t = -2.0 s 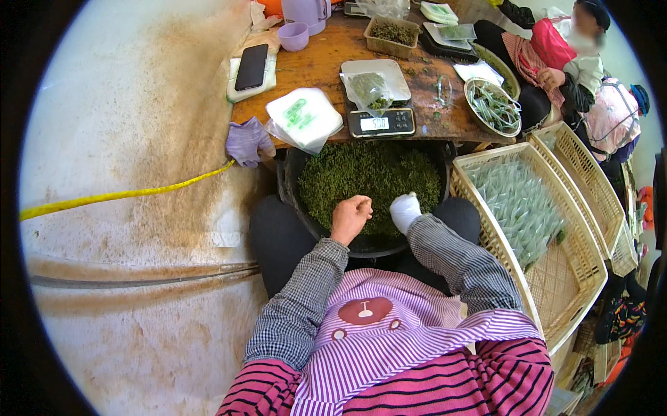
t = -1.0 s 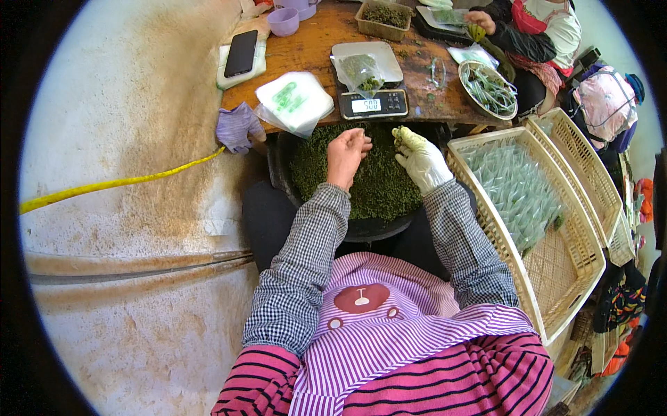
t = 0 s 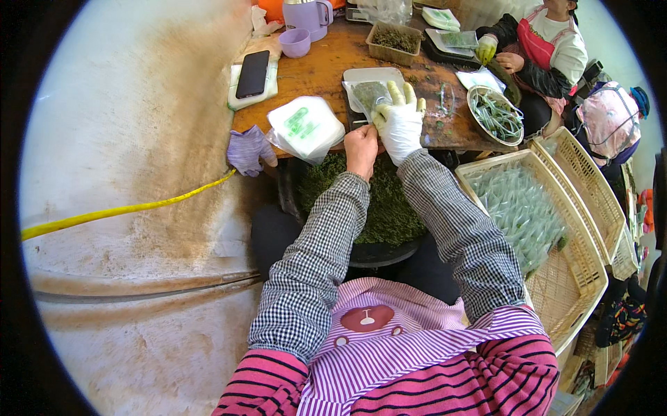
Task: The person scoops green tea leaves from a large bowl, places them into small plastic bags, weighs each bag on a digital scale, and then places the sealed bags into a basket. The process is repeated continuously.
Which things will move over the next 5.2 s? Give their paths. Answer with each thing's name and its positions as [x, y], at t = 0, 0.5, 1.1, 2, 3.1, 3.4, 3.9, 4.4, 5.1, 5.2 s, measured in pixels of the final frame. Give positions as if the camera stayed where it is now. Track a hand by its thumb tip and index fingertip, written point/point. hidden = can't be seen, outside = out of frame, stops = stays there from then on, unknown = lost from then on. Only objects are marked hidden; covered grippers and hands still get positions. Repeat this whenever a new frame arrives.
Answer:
left hand: [375, 124]/[382, 125] [370, 229]/[374, 226] [366, 221]/[371, 218] [364, 224]/[368, 222] [368, 201]/[371, 195] [392, 206]/[394, 203] [379, 205]/[385, 205] [376, 215]/[378, 216] [356, 141]/[351, 111] [360, 124]/[358, 89]
right hand: [379, 114]/[381, 108] [401, 227]/[399, 218] [409, 187]/[401, 189] [408, 148]/[409, 132] [398, 193]/[393, 194] [395, 194]/[391, 193] [391, 209]/[388, 201] [406, 197]/[409, 196] [390, 109]/[388, 101] [387, 108]/[388, 100]

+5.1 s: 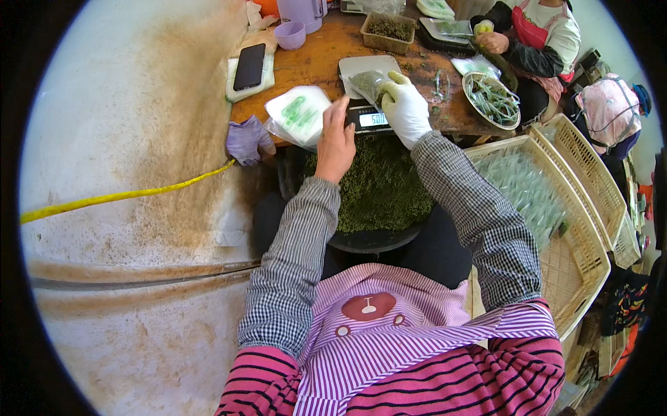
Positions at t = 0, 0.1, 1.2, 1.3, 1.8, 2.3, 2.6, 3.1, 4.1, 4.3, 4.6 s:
small clear plastic bag of tea leaves: [370, 86] [370, 85] [404, 183] [415, 192] [419, 223] [411, 205] [453, 211] [519, 196] [535, 243] [531, 244] hidden
left hand: [352, 127]/[347, 98] [356, 110]/[353, 76] [395, 165]/[397, 161] [411, 177]/[412, 173] [422, 212]/[423, 213] [457, 215]/[457, 217] [461, 197]/[464, 200] [519, 173]/[522, 177] [458, 197]/[461, 190] [450, 200]/[454, 195] [378, 159]/[377, 154]
right hand: [385, 95]/[384, 86] [382, 93]/[383, 86] [437, 182]/[423, 172] [421, 207]/[420, 192] [425, 235]/[427, 227] [426, 236]/[426, 216] [448, 223]/[451, 214] [510, 217]/[537, 190] [553, 233]/[552, 234] [554, 235]/[538, 226] [571, 242]/[563, 240]

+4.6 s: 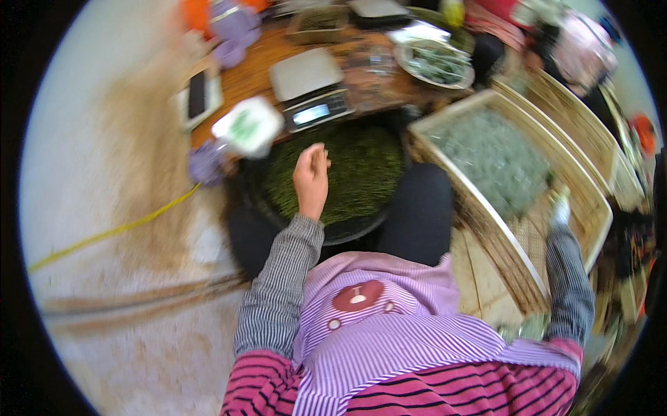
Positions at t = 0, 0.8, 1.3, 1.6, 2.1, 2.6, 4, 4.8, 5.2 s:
small clear plastic bag with green print: [247, 128] [284, 163] [340, 230] [317, 230] [298, 229] [306, 223] [312, 205] stops
left hand: [320, 153]/[321, 148] [288, 172]/[287, 172] [329, 226]/[323, 214] [304, 225]/[294, 226] [283, 232]/[272, 229] [294, 217]/[289, 214] [315, 213]/[316, 213] [322, 217]/[323, 214] [324, 215]/[324, 213]
right hand: [563, 188]/[554, 188] [308, 184]/[306, 176] [330, 222]/[338, 221] [297, 176]/[310, 174] [320, 226]/[325, 203] [312, 221]/[313, 219] [326, 193]/[318, 175] [337, 197]/[335, 191] [333, 209]/[336, 202]

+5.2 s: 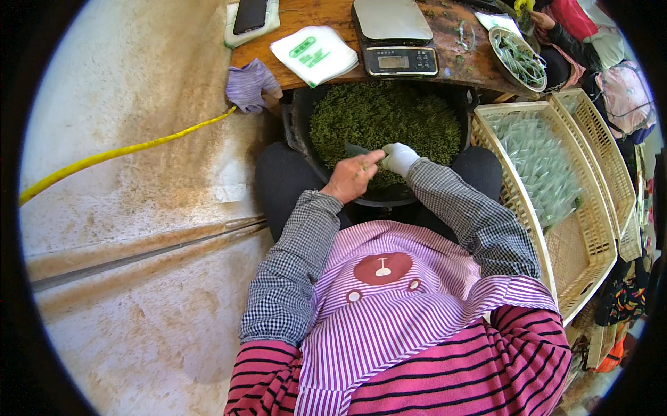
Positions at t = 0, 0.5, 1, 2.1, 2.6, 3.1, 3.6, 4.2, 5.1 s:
small clear plastic bag with green print: [363, 156] [366, 160] [360, 140] [363, 154] [369, 160] [365, 139] [369, 145] [368, 149] [393, 27]
handful of green tea leaves: hidden hidden hidden hidden hidden hidden [368, 129] [369, 147] [403, 38]
left hand: [371, 171]/[374, 168] [369, 178]/[376, 173] [357, 149]/[355, 146] [360, 163]/[364, 159] [363, 161]/[366, 160] [361, 149]/[360, 145] [358, 160]/[360, 157] [364, 162]/[363, 161] [368, 172]/[368, 162]
right hand: [378, 166]/[380, 159] [377, 161]/[383, 157] [350, 188]/[359, 162] [388, 149]/[372, 130] [396, 160]/[377, 145] [347, 185]/[355, 173] [377, 153]/[372, 129] [380, 140]/[380, 130] [427, 50]/[434, 34]

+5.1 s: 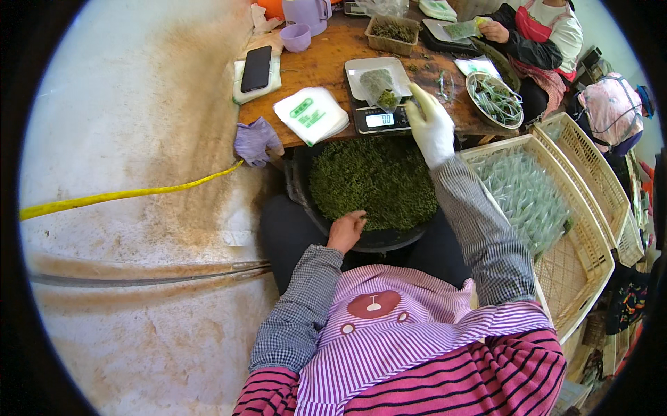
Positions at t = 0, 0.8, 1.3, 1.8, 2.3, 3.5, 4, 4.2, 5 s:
green tea sprig: hidden hidden [391, 129] [403, 156] [423, 167] hidden hidden hidden hidden
left hand: [363, 221]/[363, 211] [377, 113]/[385, 112] [370, 118]/[392, 125] [385, 108]/[390, 105] [387, 130]/[384, 124] [367, 128]/[377, 133] [381, 105]/[394, 117] [392, 105]/[393, 112] [387, 103]/[391, 107]
right hand: [409, 107]/[415, 91] [384, 105]/[393, 100] [407, 143]/[407, 138] [418, 170]/[416, 166] [437, 182]/[434, 177] [387, 126]/[397, 113] [401, 116]/[404, 111] [406, 123]/[405, 120] [408, 114]/[401, 118]

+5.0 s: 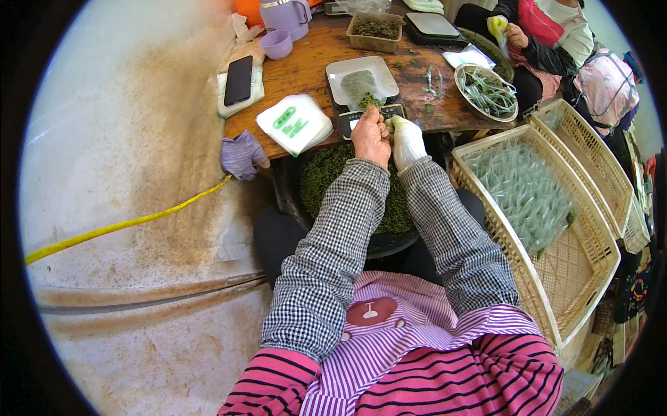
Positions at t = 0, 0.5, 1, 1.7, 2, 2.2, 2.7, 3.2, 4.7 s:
small clear plastic bag with green print: [362, 88] [362, 88] [362, 88] [383, 189] [400, 199] [392, 199] [450, 193] [516, 191] hidden
left hand: [367, 106]/[372, 110] [378, 152]/[377, 146] [375, 189]/[377, 195] [369, 181]/[373, 177] [389, 186]/[392, 188] [397, 186]/[402, 190] [451, 173]/[456, 179] [514, 167]/[518, 172] [429, 208]/[429, 199]
right hand: [391, 115]/[384, 120] [403, 171]/[399, 171] [391, 149]/[396, 130] [403, 183]/[399, 172] [408, 212]/[394, 196] [397, 213]/[392, 196] [440, 205]/[447, 197] [507, 214]/[541, 178] [554, 224]/[554, 214]

